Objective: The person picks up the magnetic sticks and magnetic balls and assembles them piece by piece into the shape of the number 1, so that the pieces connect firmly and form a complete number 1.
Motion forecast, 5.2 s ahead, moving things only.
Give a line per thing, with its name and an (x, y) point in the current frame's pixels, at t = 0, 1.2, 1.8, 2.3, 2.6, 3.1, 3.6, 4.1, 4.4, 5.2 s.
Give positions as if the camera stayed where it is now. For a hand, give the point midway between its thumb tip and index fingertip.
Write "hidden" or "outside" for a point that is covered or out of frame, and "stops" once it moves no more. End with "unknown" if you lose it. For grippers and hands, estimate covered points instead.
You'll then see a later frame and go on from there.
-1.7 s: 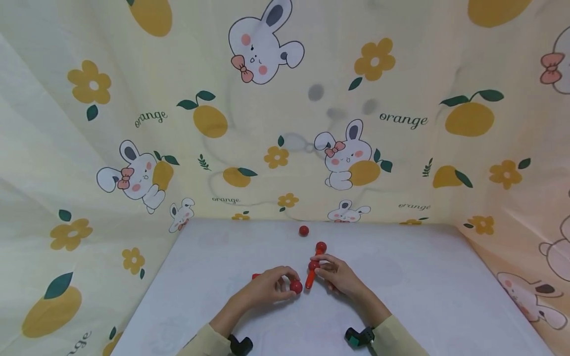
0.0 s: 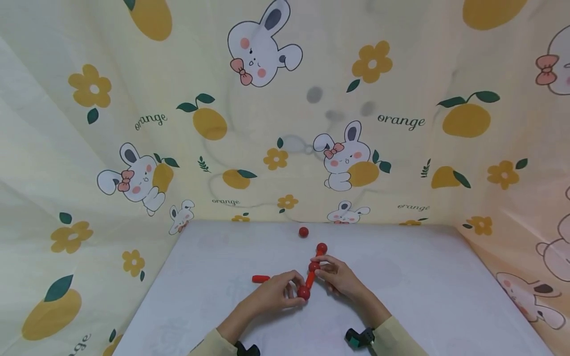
red magnetic stick: (261, 279) (261, 279) (261, 279) (261, 279) (264, 279) (261, 278) (261, 279) (262, 281) (264, 283) (277, 291)
left hand: (310, 294) (308, 294) (296, 284) (280, 273) (273, 275) (268, 279) (268, 283) (269, 283) (272, 285) (285, 293)

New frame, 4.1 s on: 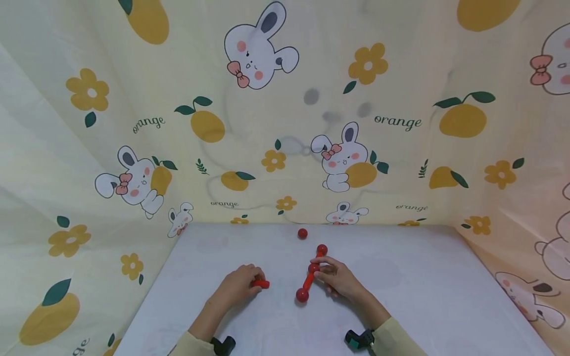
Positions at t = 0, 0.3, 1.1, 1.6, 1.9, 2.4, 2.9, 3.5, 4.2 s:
red magnetic stick: (261, 283) (263, 285) (276, 293) (282, 297) (285, 300) (289, 305) (293, 307) stops
left hand: (268, 285) (271, 287) (285, 295) (289, 300) (292, 303) (295, 307) (299, 310) stops

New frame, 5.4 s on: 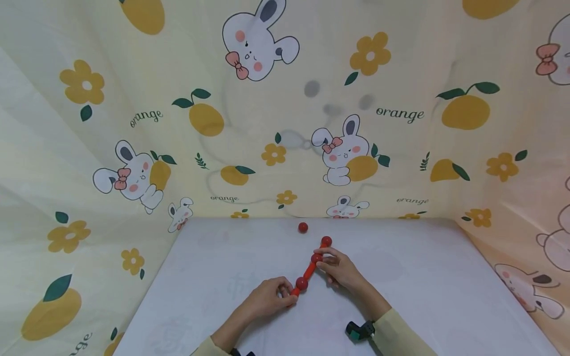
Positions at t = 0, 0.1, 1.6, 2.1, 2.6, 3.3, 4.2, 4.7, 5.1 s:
left hand: (301, 297) (301, 297) (298, 254) (301, 243) (301, 234) (301, 230) stops

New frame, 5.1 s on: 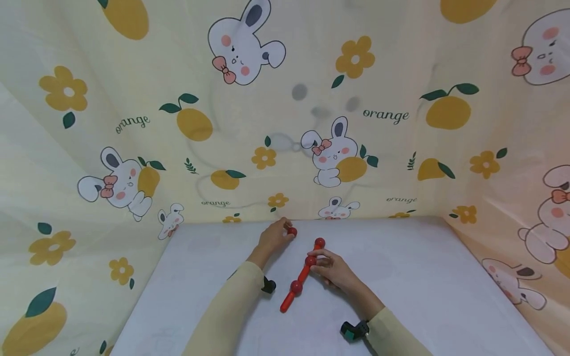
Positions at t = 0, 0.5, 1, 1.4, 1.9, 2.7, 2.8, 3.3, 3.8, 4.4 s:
red magnetic ball: (292, 231) (290, 235) (286, 238) (282, 245) (277, 258) (270, 275) (270, 276) (270, 291) (270, 299) (271, 306)
left hand: (298, 231) (297, 234) (293, 239) (289, 245) (284, 259) (278, 276) (277, 278) (278, 291) (278, 300) (279, 307)
right hand: (314, 260) (314, 259) (316, 259) (316, 259) (316, 259) (314, 259) (314, 259) (315, 259) (313, 261) (300, 280)

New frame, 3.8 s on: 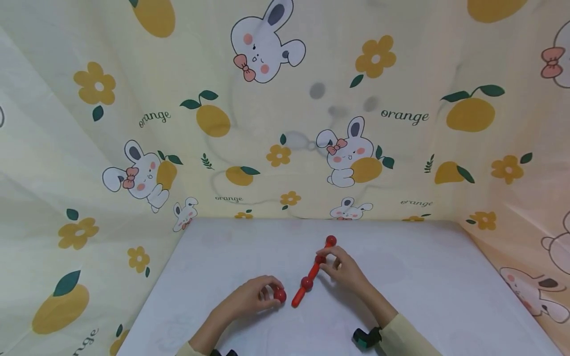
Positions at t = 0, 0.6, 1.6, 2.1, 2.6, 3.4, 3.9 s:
red magnetic ball: (280, 295) (281, 302) (285, 307) (286, 309) (288, 309) (290, 308) (294, 311)
left hand: (287, 297) (289, 304) (292, 308) (293, 309) (295, 309) (296, 310) (301, 313)
right hand: (324, 260) (310, 279) (305, 293) (305, 292) (305, 291) (309, 283) (316, 282)

